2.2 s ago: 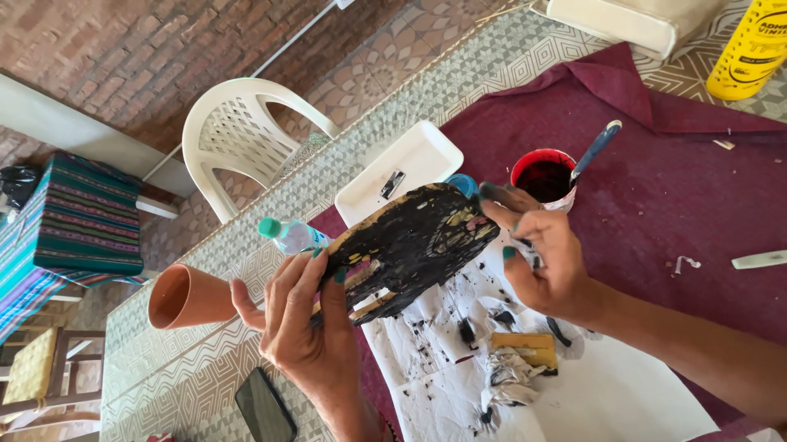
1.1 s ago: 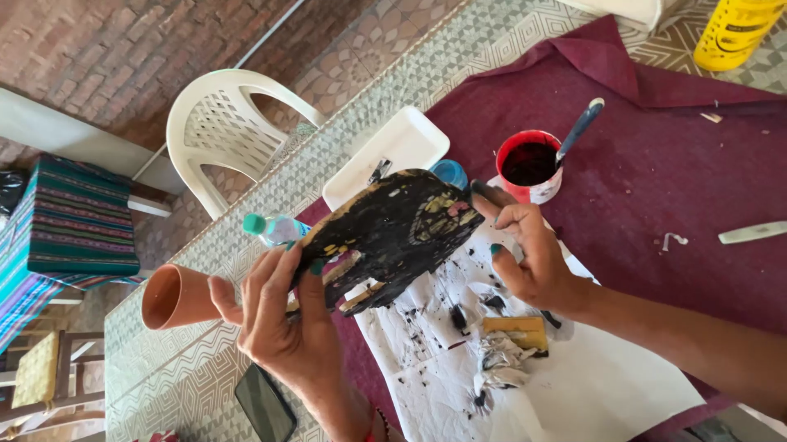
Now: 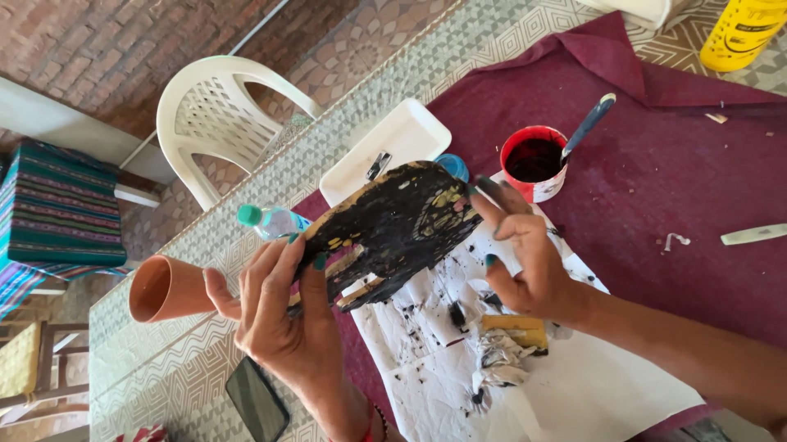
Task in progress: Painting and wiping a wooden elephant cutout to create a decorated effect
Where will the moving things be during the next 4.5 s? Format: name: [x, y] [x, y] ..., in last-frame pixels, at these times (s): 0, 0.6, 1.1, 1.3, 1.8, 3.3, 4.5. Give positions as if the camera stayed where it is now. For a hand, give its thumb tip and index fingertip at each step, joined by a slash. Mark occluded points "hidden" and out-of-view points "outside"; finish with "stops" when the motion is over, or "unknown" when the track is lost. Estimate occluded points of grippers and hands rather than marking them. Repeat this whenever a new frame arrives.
black painted wooden elephant cutout: [391, 230] [383, 230] [383, 228] [384, 227] [384, 227] [387, 235] [444, 281]
left hand: [316, 254]/[309, 247] [310, 252]/[306, 246] [309, 248]/[305, 243] [310, 248]/[306, 242] [311, 247]/[304, 239] [252, 348]/[231, 331] [371, 354]/[368, 327]
right hand: [495, 256]/[499, 242] [463, 249]/[474, 249] [493, 246]/[510, 222] [502, 250]/[511, 219] [512, 244]/[512, 220] [542, 236]/[501, 157] [465, 246]/[452, 203]

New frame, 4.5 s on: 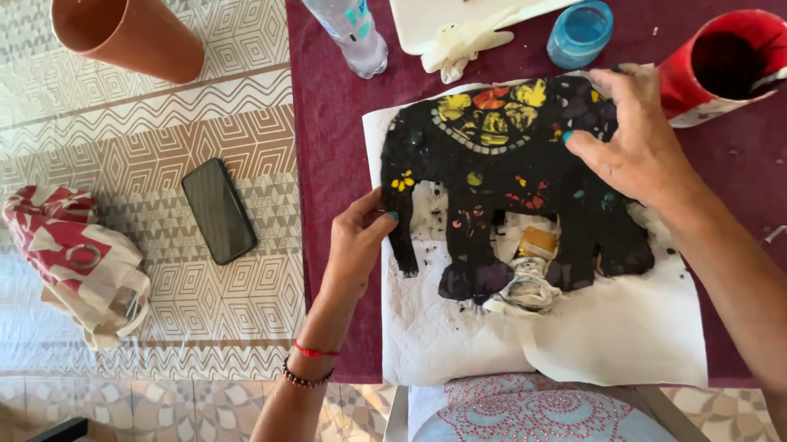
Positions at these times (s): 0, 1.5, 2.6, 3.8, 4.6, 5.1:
crumpled stained white cloth: [526, 285] [616, 220] [468, 279] [491, 350] [498, 350] [499, 317]
left hand: [393, 218]/[395, 186] [531, 276]/[537, 259] [460, 294]/[414, 248] [501, 382]/[517, 337] [510, 362]/[508, 332] [501, 342]/[499, 352]
right hand: [576, 142]/[592, 77] [653, 189]/[658, 169] [557, 358]/[476, 297] [522, 377]/[546, 378] [518, 360]/[512, 351] [540, 277]/[542, 242]

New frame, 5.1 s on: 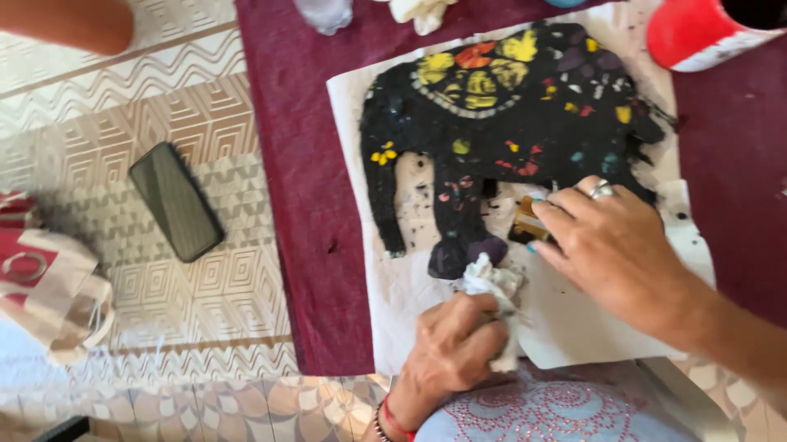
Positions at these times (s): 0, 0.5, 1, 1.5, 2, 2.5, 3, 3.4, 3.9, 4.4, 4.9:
crumpled stained white cloth: [493, 292] [485, 258] [489, 238] [494, 248] [521, 257] [521, 252] stops
yellow scraper card: [530, 221] [520, 229] [532, 232] [585, 174] [546, 107] [579, 134] [571, 115] [594, 156] [604, 155] [547, 138] [532, 125]
left hand: [499, 325]/[496, 336] [492, 278]/[491, 258] [483, 259]/[493, 240] [483, 277]/[498, 260] [523, 296]/[537, 290] [521, 292]/[535, 282] [520, 291]/[533, 283] [520, 290]/[534, 285] [524, 293]/[537, 286] [519, 290]/[534, 283] [518, 289]/[531, 284]
right hand: [537, 248]/[537, 209] [511, 247]/[535, 213] [521, 248]/[521, 189] [571, 197]/[601, 125] [567, 101]/[543, 94] [640, 136]/[589, 140] [641, 111]/[581, 120] [646, 166]/[605, 166] [656, 158]/[613, 162] [585, 148]/[549, 149] [558, 127]/[526, 131]

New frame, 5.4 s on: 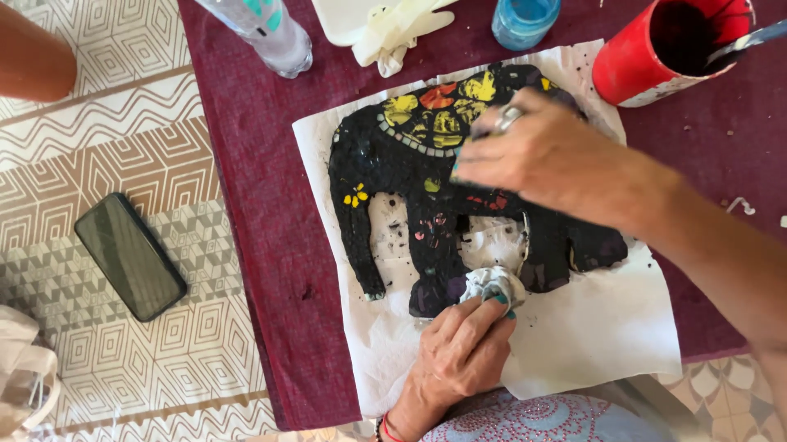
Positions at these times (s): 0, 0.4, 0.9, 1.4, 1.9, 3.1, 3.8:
yellow scraper card: [467, 166] [514, 174] [509, 178] [494, 190] [491, 193] [593, 182] [595, 170]
right hand: [509, 152]/[461, 171] [556, 176]/[508, 178] [538, 193]/[507, 194] [520, 192]/[486, 201] [510, 195]/[478, 208] [606, 197]/[592, 183] [618, 180]/[597, 167]

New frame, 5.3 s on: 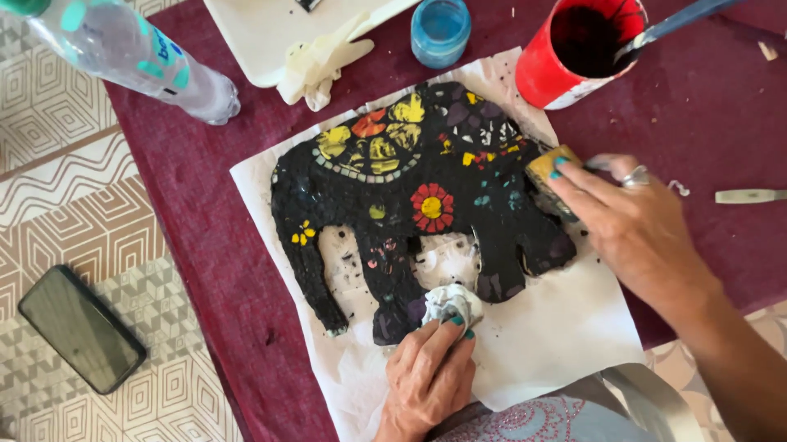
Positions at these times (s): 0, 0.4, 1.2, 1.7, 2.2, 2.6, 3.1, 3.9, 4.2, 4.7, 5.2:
crumpled stained white cloth: [451, 304] [453, 303] [438, 266] stops
yellow scraper card: [556, 179] [543, 192] [511, 255] [503, 255] [507, 243] [502, 280] [512, 272] [505, 268] [515, 313] [528, 232] [533, 251]
left hand: [462, 351]/[469, 339] [464, 353]/[469, 340] [445, 304]/[451, 286] [450, 299]/[450, 286] [447, 294]/[446, 280] [448, 292]/[449, 279] [444, 293]/[448, 279] [445, 294]/[446, 278] stops
right hand: [586, 187]/[557, 177] [570, 201]/[545, 185] [556, 278]/[510, 248] [529, 280]/[506, 259] [542, 265]/[510, 246] [529, 305]/[502, 291] [532, 304]/[513, 281] [536, 293]/[506, 278] [561, 324]/[538, 310] [546, 234]/[537, 216] [545, 252]/[539, 236]

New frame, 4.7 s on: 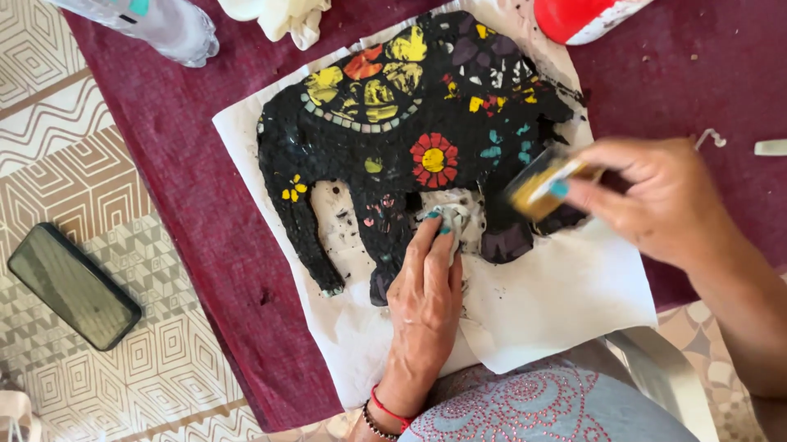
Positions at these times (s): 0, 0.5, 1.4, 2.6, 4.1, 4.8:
yellow scraper card: [546, 187] [550, 208] [551, 206] [588, 184] [566, 194] [580, 239]
right hand: [566, 189]/[557, 168] [563, 209]/[557, 192] [562, 212]/[561, 196] [599, 183]/[609, 160] [594, 207]/[588, 211] [600, 270]/[603, 266]

